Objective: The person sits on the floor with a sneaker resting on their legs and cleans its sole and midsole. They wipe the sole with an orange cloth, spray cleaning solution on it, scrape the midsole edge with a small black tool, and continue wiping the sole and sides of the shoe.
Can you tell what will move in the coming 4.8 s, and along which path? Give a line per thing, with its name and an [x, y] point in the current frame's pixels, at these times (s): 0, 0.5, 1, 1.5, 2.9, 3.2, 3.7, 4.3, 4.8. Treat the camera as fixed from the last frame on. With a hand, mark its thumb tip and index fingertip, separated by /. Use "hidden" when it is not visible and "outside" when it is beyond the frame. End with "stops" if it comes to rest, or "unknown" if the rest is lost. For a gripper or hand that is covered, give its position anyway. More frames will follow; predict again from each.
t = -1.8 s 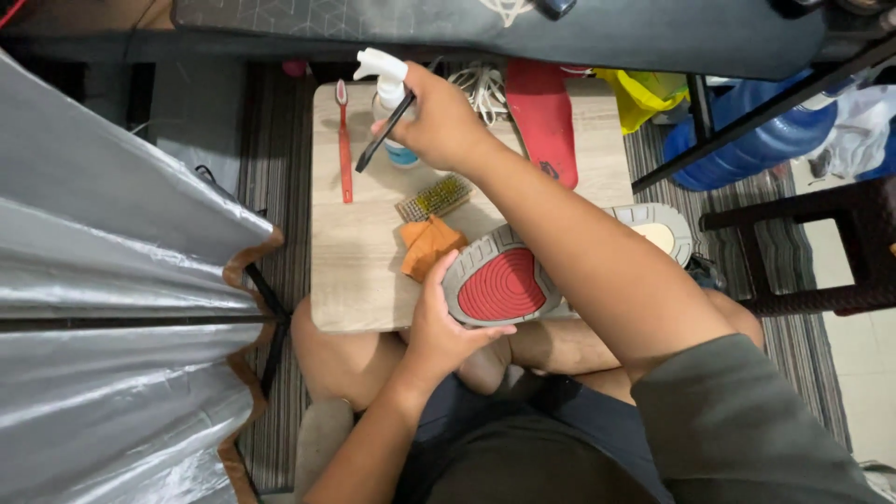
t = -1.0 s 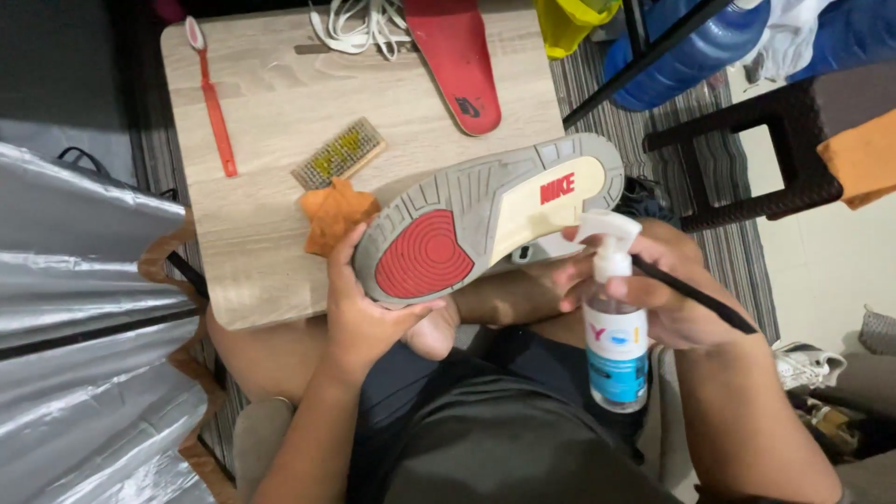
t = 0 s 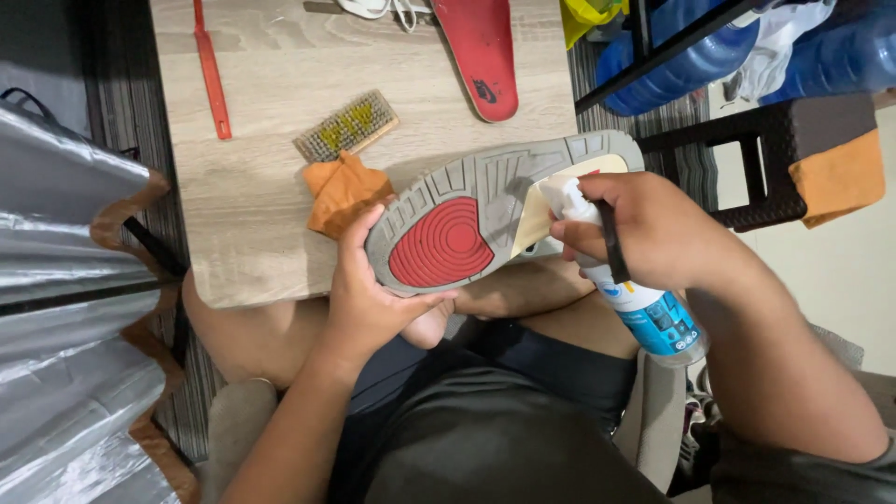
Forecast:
clear spray bottle with blue label: [633, 287] [624, 283] [619, 284] [645, 267] [561, 31] stops
thin black scraping tool: [612, 241] [606, 236] [605, 238] [668, 236] [673, 62] [767, 187] [663, 177] [645, 187] [640, 195]
left hand: [448, 293]/[375, 210] [450, 296]/[373, 211] [450, 298]/[373, 212] [447, 299]/[373, 214] [447, 302]/[366, 203] [445, 302]/[367, 202] [457, 316]/[374, 207] [447, 318]/[352, 208] [446, 316]/[362, 214]
right hand: [564, 240]/[568, 243] [558, 236]/[564, 243] [558, 236]/[563, 239] [604, 223]/[591, 195] [695, 7]/[678, 8] [687, 161]/[652, 151] [586, 194]/[578, 186] [572, 218]/[574, 207] [566, 213]/[560, 201]

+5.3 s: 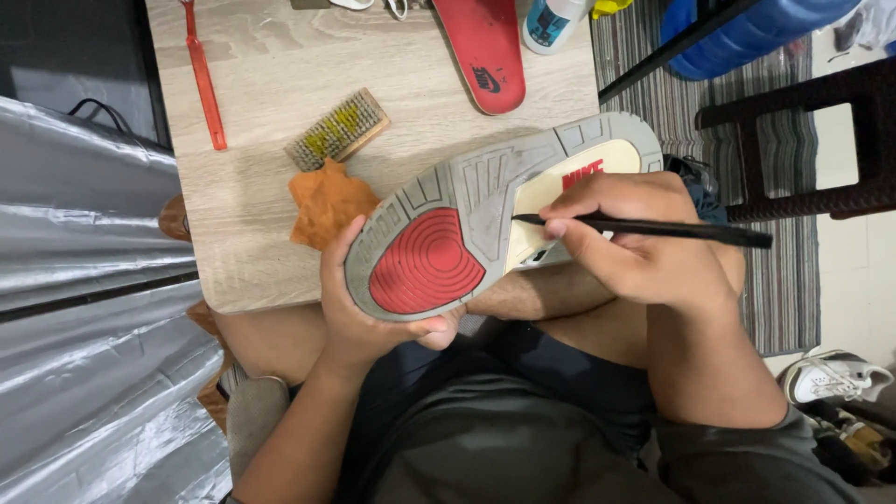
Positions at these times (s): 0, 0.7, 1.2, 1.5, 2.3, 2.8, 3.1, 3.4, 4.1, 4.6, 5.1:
grey-soled Nike sneaker: [498, 213] [500, 212] [503, 210] [503, 208] [500, 207] [505, 207] [503, 208] [504, 209] [503, 206] [501, 206] [518, 217]
thin black scraping tool: [643, 228] [638, 245] [655, 239] [654, 253] [641, 234] [644, 245] [642, 246] [642, 242] [641, 237] [636, 249] [651, 248]
left hand: [444, 326]/[358, 224] [443, 321]/[358, 224] [444, 320]/[360, 221] [443, 317]/[358, 219] [443, 316]/[358, 221] [445, 316]/[361, 221] [443, 318]/[360, 221] [445, 316]/[360, 221] [443, 310]/[358, 220] [441, 313]/[358, 221] [456, 327]/[371, 209]
right hand: [565, 232]/[553, 223] [557, 256]/[552, 252] [560, 246]/[559, 247] [558, 272]/[557, 266] [548, 236]/[547, 231] [556, 262]/[551, 255] [556, 260]/[551, 253] [555, 257]/[554, 255] [554, 251]/[550, 250] [554, 267]/[547, 263] [563, 243]/[562, 251]

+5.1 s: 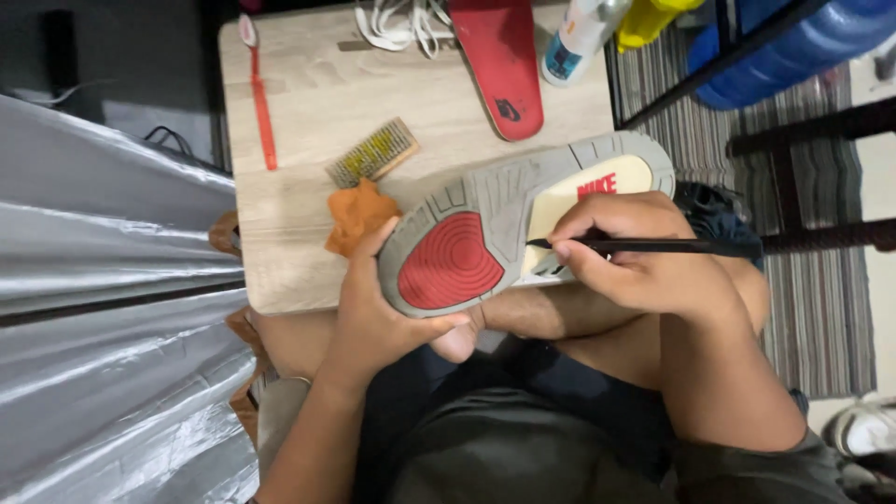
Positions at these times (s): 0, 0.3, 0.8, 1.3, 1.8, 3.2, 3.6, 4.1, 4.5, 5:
grey-soled Nike sneaker: [524, 224] [523, 217] [523, 212] [518, 210] stops
thin black scraping tool: [641, 245] [629, 235] [617, 250] [626, 234] [615, 232] [613, 208] [612, 192] [613, 202] [615, 192] [611, 222]
left hand: [466, 328]/[389, 219] [479, 306]/[426, 193] [479, 301]/[445, 171] [474, 279]/[435, 167] [474, 280]/[435, 168] [471, 274]/[431, 169] [476, 272]/[431, 167] [475, 272]/[433, 168] [471, 270]/[430, 167] [473, 277]/[434, 166]
right hand: [560, 242]/[560, 250] [558, 242]/[559, 239] [553, 246]/[543, 247] [566, 244]/[561, 232] [561, 237]/[554, 228] [553, 208]/[554, 197] [558, 194]/[551, 182] [550, 202]/[543, 188] [550, 194]/[543, 180] [554, 232]/[542, 226]

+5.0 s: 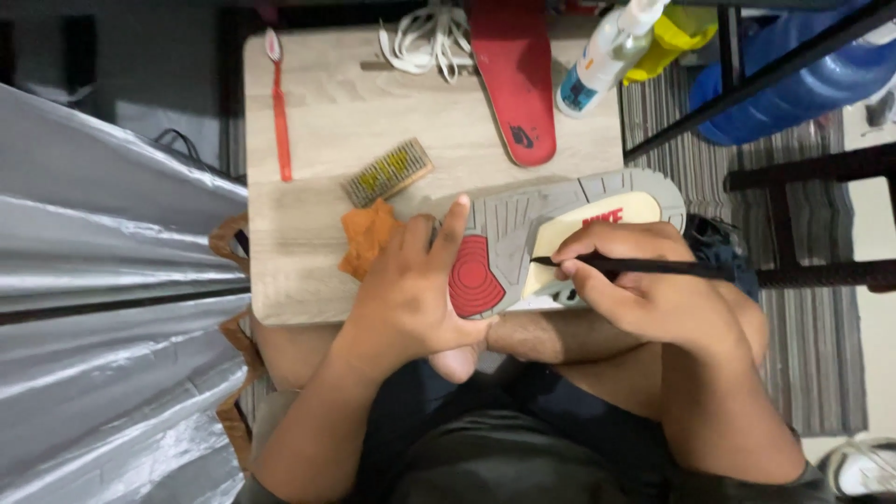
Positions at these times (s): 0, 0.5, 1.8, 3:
thin black scraping tool: [634, 266] [635, 262] [633, 261] [626, 288]
left hand: [490, 308]/[462, 198] [482, 325]/[462, 198] stops
right hand: [576, 272]/[565, 265] [575, 258]/[561, 262] [569, 256]/[558, 259] [559, 285]/[558, 298]

